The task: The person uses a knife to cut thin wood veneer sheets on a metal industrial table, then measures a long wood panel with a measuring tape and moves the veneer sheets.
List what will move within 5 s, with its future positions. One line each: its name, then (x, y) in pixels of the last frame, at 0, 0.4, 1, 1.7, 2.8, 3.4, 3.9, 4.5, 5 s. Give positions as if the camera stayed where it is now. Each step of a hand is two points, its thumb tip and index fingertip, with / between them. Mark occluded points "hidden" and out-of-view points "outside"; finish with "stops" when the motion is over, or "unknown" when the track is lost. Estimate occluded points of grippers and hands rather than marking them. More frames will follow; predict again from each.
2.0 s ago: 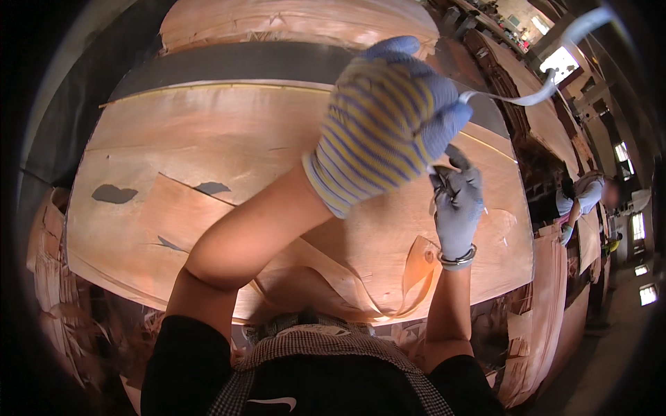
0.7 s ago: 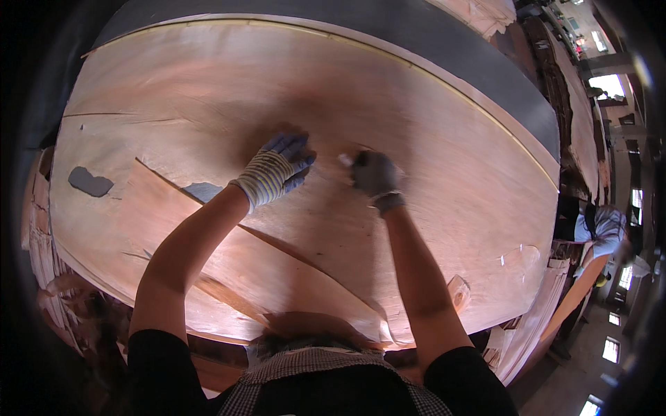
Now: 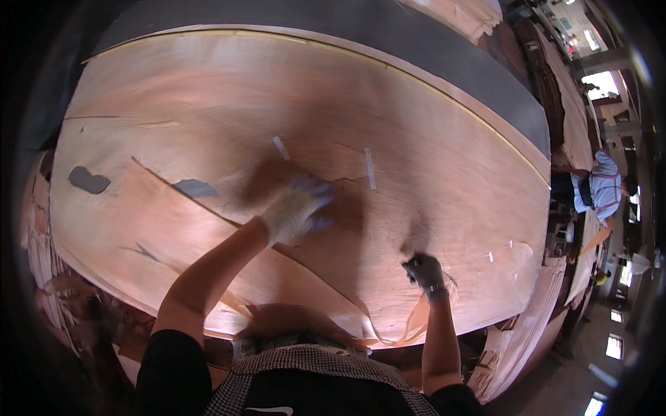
black-handled knife: (411, 270) (375, 282) (250, 371) (135, 299) (115, 147) (89, 121) (77, 132) (97, 128) (105, 139)
long narrow veneer strip: (245, 268) (245, 268) (154, 305) (89, 308) (73, 166) (75, 147) stops
left hand: (324, 221)/(332, 199) (230, 284)/(229, 269) (173, 332)/(169, 325) (65, 308)/(64, 301) (62, 147)/(60, 135) (84, 144)/(82, 128) (76, 139)/(76, 126) (84, 138)/(75, 126) (85, 136)/(74, 124)
right hand: (404, 263)/(410, 267) (373, 282)/(373, 280) (249, 370)/(246, 366) (137, 308)/(137, 297) (112, 147)/(118, 144) (86, 120)/(93, 117) (77, 136)/(80, 134) (96, 130)/(99, 124) (103, 140)/(107, 135)

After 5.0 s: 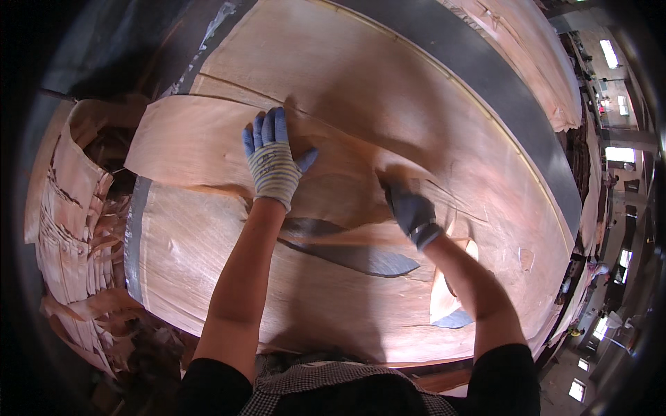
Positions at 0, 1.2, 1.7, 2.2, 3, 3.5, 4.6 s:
black-handled knife: (385, 185) (295, 355) (537, 365) (593, 325) (576, 352) (548, 383) (420, 314)
long white tape strip: (603, 356) (603, 356) (603, 356) (625, 336) (613, 361) (589, 391) (606, 365)
long narrow veneer strip: (312, 177) (271, 296) (349, 334) outside outside hidden (274, 220)
left hand: (310, 148)/(281, 108) (287, 243)/(288, 216) (326, 273)/(327, 250) (477, 347)/(494, 337) (519, 346)/(532, 336) (578, 373)/(577, 368) (286, 187)/(286, 173)
right hand: (385, 187)/(384, 178) (307, 361)/(308, 349) (559, 360)/(560, 354) (611, 322)/(611, 318) (596, 350)/(597, 343) (567, 377)/(567, 371) (424, 282)/(417, 275)

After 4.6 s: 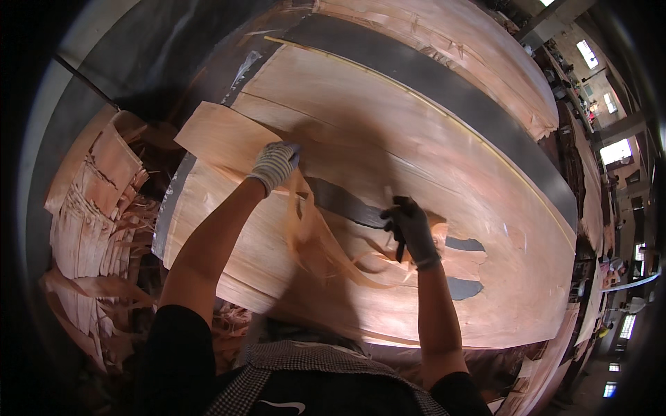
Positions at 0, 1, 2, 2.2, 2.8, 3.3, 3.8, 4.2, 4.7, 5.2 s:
black-handled knife: (401, 241) (316, 153) (410, 282) (404, 286) (253, 253) (232, 233) (215, 216) (232, 235) (200, 223) (172, 212)
long narrow veneer strip: (286, 182) (261, 165) (264, 172) (264, 176) (207, 243) (161, 217) (179, 217) (186, 221) (179, 233) (103, 201)
left hand: (296, 155)/(296, 149) (303, 149)/(309, 141) (294, 201)/(298, 193) (290, 191)/(290, 188) (186, 257)/(186, 259) (164, 247)/(166, 246) (173, 227)/(174, 214) (163, 232)/(162, 227) (177, 208)/(176, 201) (71, 192)/(80, 193)
right hand: (396, 208)/(390, 205) (313, 153)/(315, 157) (410, 269)/(409, 274) (405, 275)/(403, 276) (251, 265)/(247, 227) (210, 222)/(213, 214) (210, 216)/(216, 199) (204, 216)/(205, 216) (199, 225)/(201, 224) (239, 222)/(242, 218)

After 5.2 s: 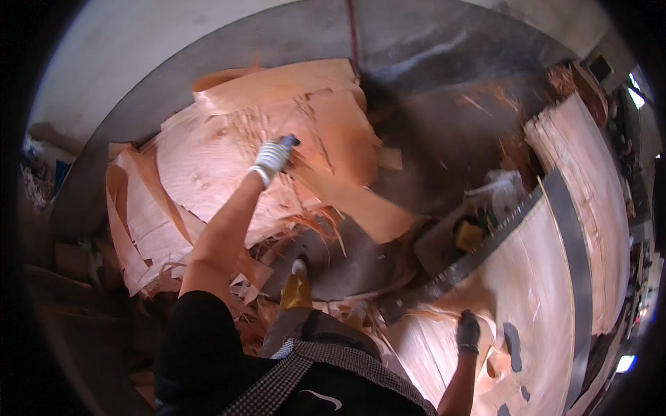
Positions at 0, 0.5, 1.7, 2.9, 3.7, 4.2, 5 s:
black-handled knife: (422, 277) (407, 251) (307, 128) (446, 162) outside outside outside
long narrow veneer strip: (338, 192) (162, 130) (187, 129) (187, 129) hidden hidden hidden
wide veneer sheet with knot: (234, 166) (234, 166) (282, 175) (300, 158) (543, 336) (442, 401) (443, 368)
left hand: (292, 135)/(298, 145) (105, 185)/(112, 184) (268, 227)/(264, 204) (192, 145)/(190, 136) (295, 210)/(288, 199) (438, 351)/(440, 348) (490, 370)/(504, 359)
right hand: (461, 318)/(463, 316) (403, 226)/(403, 214) (289, 116)/(293, 124) (448, 132)/(448, 135) outside outside outside

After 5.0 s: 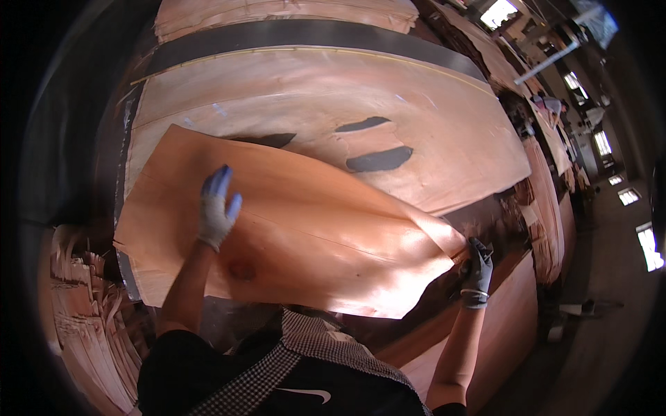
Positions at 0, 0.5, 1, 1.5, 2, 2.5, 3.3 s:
black-handled knife: (477, 253) (446, 159) (418, 139) (363, 164) (190, 169) (351, 176) (442, 148)
wide veneer sheet with knot: (286, 229) (298, 201) (296, 206) (307, 210) stops
left hand: (238, 194)/(230, 170) (280, 204)/(271, 183) (299, 188)/(290, 172) (249, 156)/(246, 154) (181, 180)/(171, 169) (175, 181)/(168, 173) (349, 159)/(339, 146)
right hand: (475, 243)/(473, 238) (442, 136)/(441, 135) (420, 116)/(419, 115) (358, 160)/(362, 162) (198, 173)/(196, 166) (348, 177)/(339, 174) (446, 148)/(442, 144)

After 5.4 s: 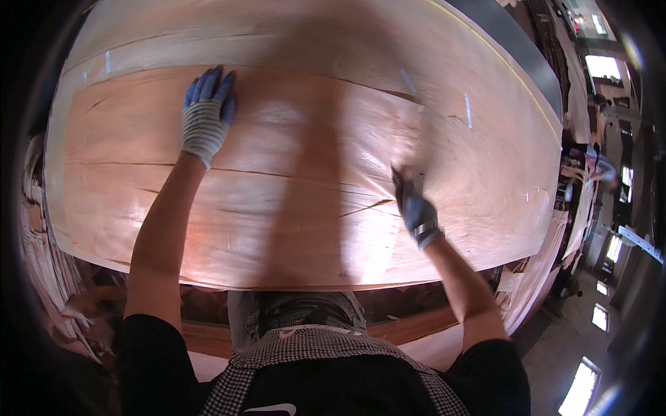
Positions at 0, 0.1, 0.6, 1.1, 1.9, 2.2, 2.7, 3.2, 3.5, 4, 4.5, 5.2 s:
black-handled knife: (398, 181) (405, 223) (424, 101) (391, 228) (246, 178) (245, 161) (260, 168) (102, 164) (89, 172) (60, 154) (50, 175) (58, 213)
wide veneer sheet with knot: (250, 177) (250, 177) (250, 177) (231, 150) (199, 195) (184, 204) (128, 284) hidden hidden hidden hidden hidden
left hand: (230, 97)/(231, 71) (233, 95)/(236, 69) (236, 92)/(240, 66) (94, 79)/(91, 74) (131, 261)/(112, 241) (125, 266)/(124, 256) (88, 360)/(78, 357) unknown
right hand: (401, 195)/(402, 174) (405, 227)/(410, 215) (420, 114)/(426, 104) (364, 234)/(366, 231) (251, 187)/(252, 178) (249, 172)/(253, 172) (243, 168)/(261, 161) (106, 176)/(108, 168) (91, 180)/(94, 174) (60, 161)/(64, 158) (50, 183)/(52, 182) (57, 216)/(60, 218)

